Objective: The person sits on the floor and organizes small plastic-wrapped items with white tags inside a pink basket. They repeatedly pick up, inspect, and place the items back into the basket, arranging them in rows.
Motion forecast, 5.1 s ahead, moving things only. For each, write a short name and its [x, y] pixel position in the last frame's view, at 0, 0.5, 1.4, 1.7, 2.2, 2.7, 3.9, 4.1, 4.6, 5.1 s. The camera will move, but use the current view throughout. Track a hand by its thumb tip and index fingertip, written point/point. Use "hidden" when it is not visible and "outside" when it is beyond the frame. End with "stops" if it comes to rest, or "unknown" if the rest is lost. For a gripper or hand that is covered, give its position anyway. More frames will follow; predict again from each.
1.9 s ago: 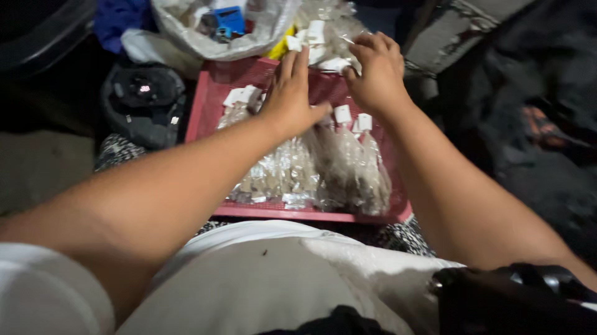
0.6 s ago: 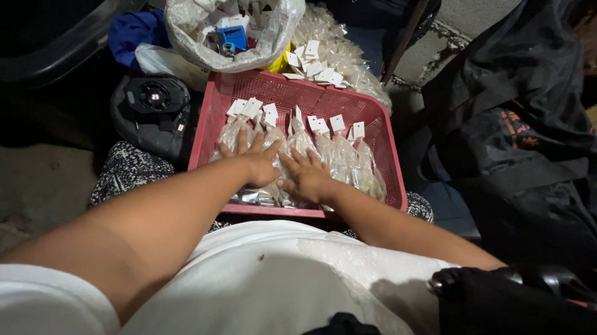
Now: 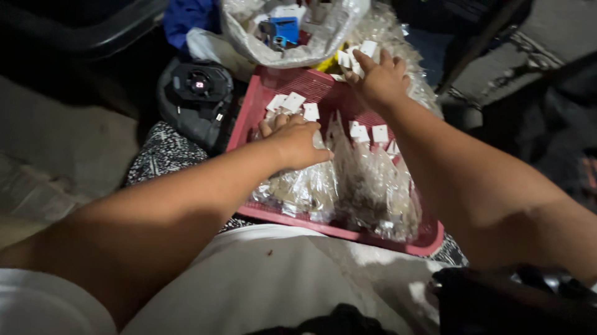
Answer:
tagged bundle of clear packets: hidden [385, 53] [372, 111] [353, 137] [344, 152] [346, 159] [346, 159] [346, 159] [346, 159] hidden
tagged bundle of clear packets: hidden hidden hidden [415, 86] [415, 86] [415, 86] [397, 131] [375, 157] [366, 160] [366, 160]
left hand: [329, 160]/[315, 127] [331, 140]/[319, 109] [372, 62]/[384, 73] [361, 114]/[349, 118] [338, 145]/[339, 121] [332, 150]/[330, 125] [370, 97]/[365, 91] [355, 148]/[350, 119] [346, 162]/[339, 129] [359, 96]/[362, 67]
right hand: [347, 76]/[356, 52] [349, 59]/[365, 46] [366, 139]/[385, 97] [359, 159]/[381, 130] [341, 164]/[356, 138] [376, 105]/[378, 92] [389, 161]/[397, 142] [373, 158]/[397, 132] [355, 170]/[362, 147] [388, 143]/[395, 130]

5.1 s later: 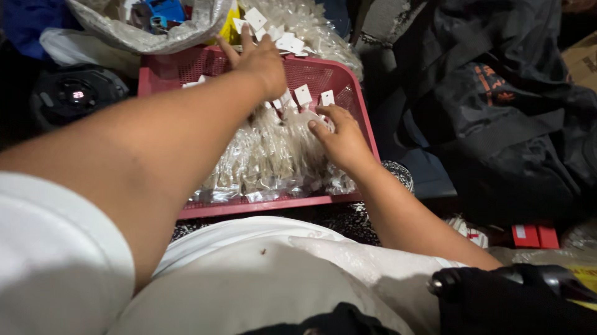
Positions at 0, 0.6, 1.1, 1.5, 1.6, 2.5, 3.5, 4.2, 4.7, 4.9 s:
tagged bundle of clear packets: hidden [326, 83] [332, 133] [320, 150] [318, 152] stops
tagged bundle of clear packets: hidden hidden hidden hidden hidden [334, 55] [301, 64] [260, 153] stops
left hand: [272, 82]/[268, 50] [376, 1]/outside [299, 151]/[287, 117] [294, 171]/[287, 128] [294, 172]/[290, 126] [290, 173]/[286, 138] [307, 96]/[292, 52] [255, 160]/[236, 121] [264, 137]/[242, 114] [265, 130]/[242, 104]
right hand: [312, 126]/[317, 111] [321, 57]/[336, 28] [329, 145]/[348, 106] [336, 165]/[334, 132] [335, 165]/[336, 138] [305, 74]/[313, 57] [368, 45]/[370, 29] [264, 168]/[267, 133] [277, 72]/[289, 55] [272, 72]/[287, 49]

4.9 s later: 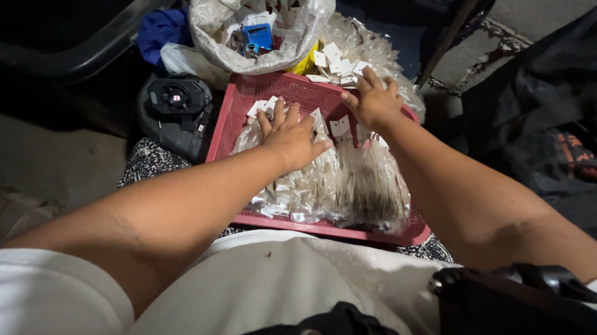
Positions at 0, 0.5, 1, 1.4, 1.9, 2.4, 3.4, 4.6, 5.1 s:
tagged bundle of clear packets: [382, 74] [367, 67] [336, 117] [322, 149] [315, 154] hidden hidden hidden hidden
tagged bundle of clear packets: hidden hidden hidden hidden hidden hidden [361, 92] [323, 162] [314, 156]
left hand: [329, 146]/[311, 120] [360, 98]/[340, 40] [349, 123]/[322, 98] [321, 145]/[306, 105] [308, 177]/[299, 136] [339, 118]/[330, 98] [370, 79]/[342, 45] [330, 144]/[311, 112] [322, 178]/[317, 141]
right hand: [341, 97]/[357, 80] [407, 42]/[402, 31] [346, 112]/[343, 102] [329, 139]/[341, 121] [304, 182]/[311, 150] [355, 115]/[360, 105] [352, 112]/[371, 82] [341, 153]/[366, 139] [325, 177]/[334, 148]

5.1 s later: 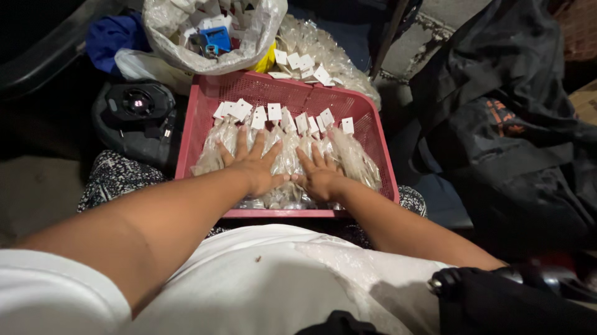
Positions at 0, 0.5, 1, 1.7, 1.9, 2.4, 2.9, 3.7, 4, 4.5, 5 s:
pair of tagged clear packet bundles: hidden [305, 162] [305, 162] [305, 162] [305, 162] [309, 159] [309, 151] [325, 148] [323, 156] [337, 80] [247, 148]
left hand: [288, 180]/[279, 143] [291, 156]/[274, 125] [294, 152]/[273, 134] [299, 153]/[286, 125] [298, 143]/[282, 128] [292, 134]/[283, 131] [305, 121]/[305, 121] [304, 165]/[292, 154] [308, 149]/[303, 132] [332, 2]/[349, 42] [239, 164]/[237, 160]
right hand: [291, 178]/[298, 148] [325, 110]/[330, 96] [329, 104]/[330, 90] [313, 123]/[307, 110] [298, 135]/[292, 129] [312, 123]/[315, 126] [328, 110]/[323, 108] [343, 100]/[338, 103] [338, 110]/[336, 125] [347, 44]/[345, 43] [265, 190]/[262, 172]

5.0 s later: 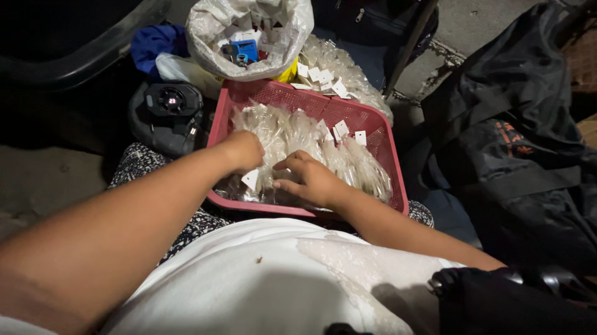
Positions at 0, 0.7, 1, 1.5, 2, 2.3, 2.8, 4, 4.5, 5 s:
tagged bundle of clear packets: hidden hidden hidden hidden [369, 96] [369, 96] [365, 98] [349, 104] [329, 153] [316, 141]
left hand: [254, 163]/[252, 159] [280, 150]/[266, 112] [286, 173]/[284, 120] [285, 185]/[279, 126] [285, 198]/[287, 133] [276, 202]/[279, 142] [286, 174]/[279, 134] [294, 125]/[296, 118] [306, 151]/[317, 141] [302, 193]/[304, 149]
right hand: [279, 186]/[277, 170] [291, 158]/[293, 137] [293, 159]/[299, 123] [285, 159]/[291, 133] [280, 179]/[289, 144] [305, 151]/[302, 145] [351, 113]/[343, 103] [350, 124]/[347, 123] [323, 173]/[325, 187] [309, 193]/[317, 151]

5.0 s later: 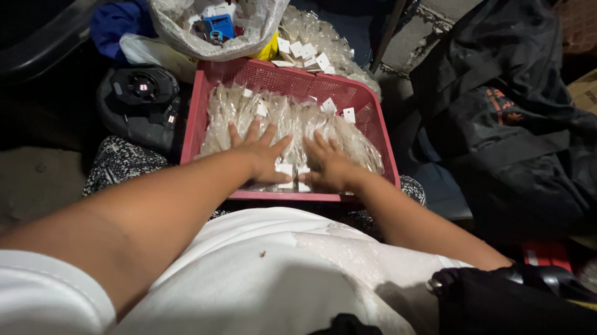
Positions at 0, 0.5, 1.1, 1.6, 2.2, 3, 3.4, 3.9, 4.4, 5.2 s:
tagged bundle of clear packets: hidden hidden [330, 53] [325, 45] [304, 63] [308, 104] [320, 130] [325, 133] [332, 129] [332, 129]
tagged bundle of clear packets: [362, 149] [362, 149] [362, 149] [362, 149] [362, 149] [368, 143] [364, 151] [357, 150] [372, 149] [345, 145]
left hand: [291, 183]/[291, 136] [289, 182]/[292, 134] [283, 190]/[287, 142] [284, 192]/[288, 143] [313, 74]/[315, 85] [315, 143]/[314, 139] [324, 158]/[327, 157] [325, 150]/[325, 119] [360, 170]/[346, 150] [320, 173]/[312, 139]
right hand: [299, 181]/[304, 136] [298, 165]/[300, 135] [307, 73]/[315, 53] [307, 50]/[310, 47] [321, 96]/[329, 86] [375, 165]/[372, 159] [357, 139]/[359, 144] [357, 159]/[353, 138] [377, 158]/[374, 154] [329, 145]/[335, 134]

